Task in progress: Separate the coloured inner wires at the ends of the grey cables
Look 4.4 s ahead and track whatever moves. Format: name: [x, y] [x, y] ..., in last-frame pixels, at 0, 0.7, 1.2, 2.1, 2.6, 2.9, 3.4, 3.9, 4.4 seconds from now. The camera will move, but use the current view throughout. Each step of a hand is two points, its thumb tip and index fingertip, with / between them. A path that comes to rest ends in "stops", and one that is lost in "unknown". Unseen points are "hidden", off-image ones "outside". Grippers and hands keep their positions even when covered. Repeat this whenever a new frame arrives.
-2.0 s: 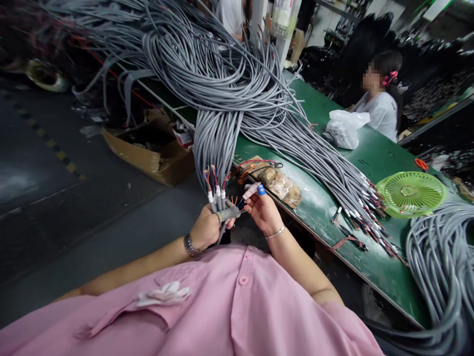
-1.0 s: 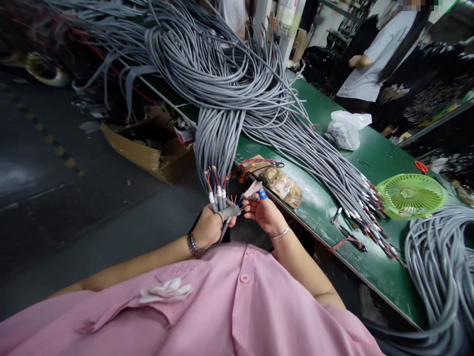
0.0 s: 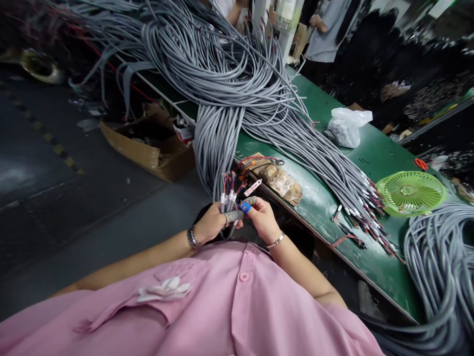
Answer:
bunch of grey cable ends with coloured wires: [228, 205] [221, 199] [222, 198] [224, 190] [230, 189] [230, 190] [224, 188] [227, 190] [220, 195]
left hand: [243, 214]/[240, 221] [239, 209]/[235, 217] [239, 208]/[234, 217] [241, 203]/[239, 207] [245, 200]/[243, 206] [246, 202]/[242, 208] [242, 201]/[240, 206] [244, 204]/[240, 208] [240, 205]/[236, 209]
right hand: [242, 205]/[243, 207] [242, 203]/[244, 205] [253, 197]/[250, 199] [260, 184]/[252, 191] [261, 180]/[252, 186] [262, 180]/[253, 186] [261, 182]/[252, 185] [260, 182]/[250, 185] [259, 182]/[253, 189]

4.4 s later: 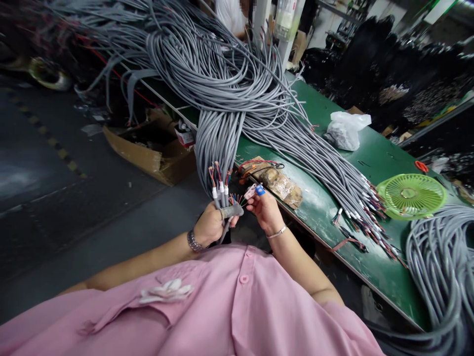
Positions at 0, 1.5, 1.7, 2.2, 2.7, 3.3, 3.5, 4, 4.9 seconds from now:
bunch of grey cable ends with coloured wires: [221, 199] [219, 196] [220, 198] [215, 205] [228, 211] [199, 221] [206, 223] [171, 231] [172, 208]
left hand: [241, 208]/[236, 213] [240, 203]/[237, 208] [241, 204]/[238, 209] [237, 212]/[234, 215] [247, 218]/[247, 215] [221, 228]/[228, 213] [230, 237]/[236, 216] [198, 234]/[203, 217] [195, 210]/[209, 204]
right hand: [259, 186]/[254, 192] [262, 185]/[250, 189] [262, 184]/[252, 189] [270, 188]/[255, 195] [271, 200]/[259, 202] [267, 222]/[262, 220] [255, 230]/[250, 225] [226, 251]/[223, 235] [229, 245]/[224, 244]

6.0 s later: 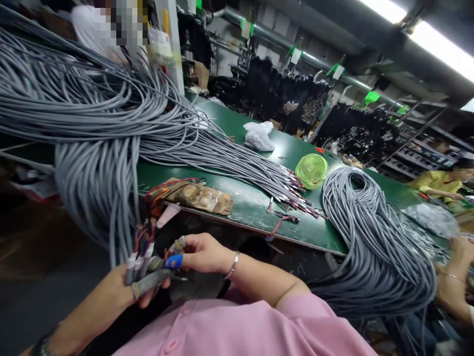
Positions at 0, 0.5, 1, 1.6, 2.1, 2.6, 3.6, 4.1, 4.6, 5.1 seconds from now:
bunch of grey cable ends with coloured wires: [139, 269] [103, 260] [94, 265] [96, 264] [95, 259] [97, 253] [101, 253] [106, 252] [108, 236] [127, 228]
left hand: [161, 271]/[162, 284] [145, 259]/[140, 272] [135, 263]/[137, 274] [136, 261]/[136, 271] [135, 253]/[136, 261] [137, 249]/[138, 256] [138, 252]/[141, 260] [144, 254]/[139, 267] [139, 238]/[138, 248] [149, 234]/[151, 242]
right hand: [159, 271]/[165, 262] [154, 250]/[153, 247] [138, 255]/[145, 255] [136, 254]/[145, 252] [144, 245]/[150, 247] [144, 239]/[149, 241] [150, 235]/[156, 237] [150, 237]/[153, 237] [170, 206]/[164, 219] [174, 200]/[163, 212]

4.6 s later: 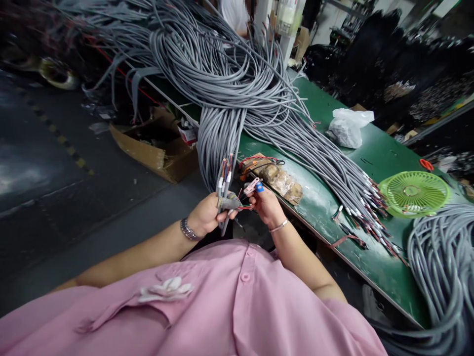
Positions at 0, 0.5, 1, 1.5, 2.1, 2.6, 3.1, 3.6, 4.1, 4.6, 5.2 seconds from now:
bunch of grey cable ends with coloured wires: [223, 192] [231, 190] [229, 192] [227, 190] [229, 191] [223, 193] [225, 193] [219, 194] [223, 194] [219, 201] [218, 194]
right hand: [259, 184]/[251, 191] [263, 179]/[252, 185] [266, 180]/[251, 188] [264, 183]/[253, 190] [266, 180]/[251, 186] [260, 184]/[251, 188] [261, 181]/[252, 185] [261, 183]/[251, 187] [261, 178]/[252, 183] [258, 193]/[249, 200] [261, 182]/[251, 189]

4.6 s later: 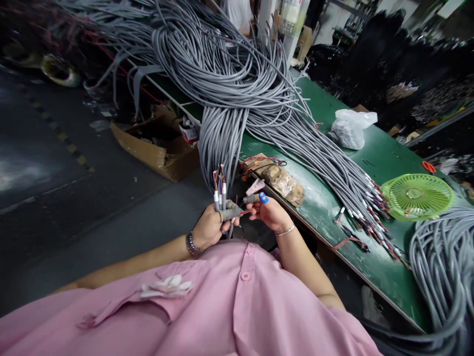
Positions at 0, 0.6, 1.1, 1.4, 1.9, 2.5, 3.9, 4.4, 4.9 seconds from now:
bunch of grey cable ends with coloured wires: [221, 202] [220, 194] [222, 193] [224, 193] [222, 204] [222, 200] [215, 200] [216, 200] [224, 191]
left hand: [239, 210]/[237, 214] [239, 200]/[238, 204] [240, 200]/[238, 206] [241, 201]/[240, 206] [240, 214]/[238, 219] [240, 209]/[238, 215] [234, 207]/[232, 213] [234, 206]/[231, 213] [238, 201]/[235, 208]
right hand: [260, 194]/[250, 201] [263, 182]/[253, 190] [261, 182]/[254, 185] [262, 183]/[253, 185] [249, 203]/[248, 209] [249, 210]/[250, 205] [240, 204]/[243, 207] [244, 207]/[245, 211] [261, 185]/[252, 192]

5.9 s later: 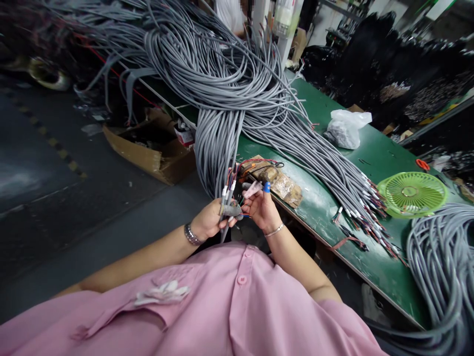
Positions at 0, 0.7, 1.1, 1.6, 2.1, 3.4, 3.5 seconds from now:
right hand: [267, 183]/[248, 190] [259, 184]/[251, 188] [263, 184]/[250, 189] [258, 184]/[251, 192] [257, 186]/[250, 189] [259, 182]/[251, 186] [259, 182]/[251, 186]

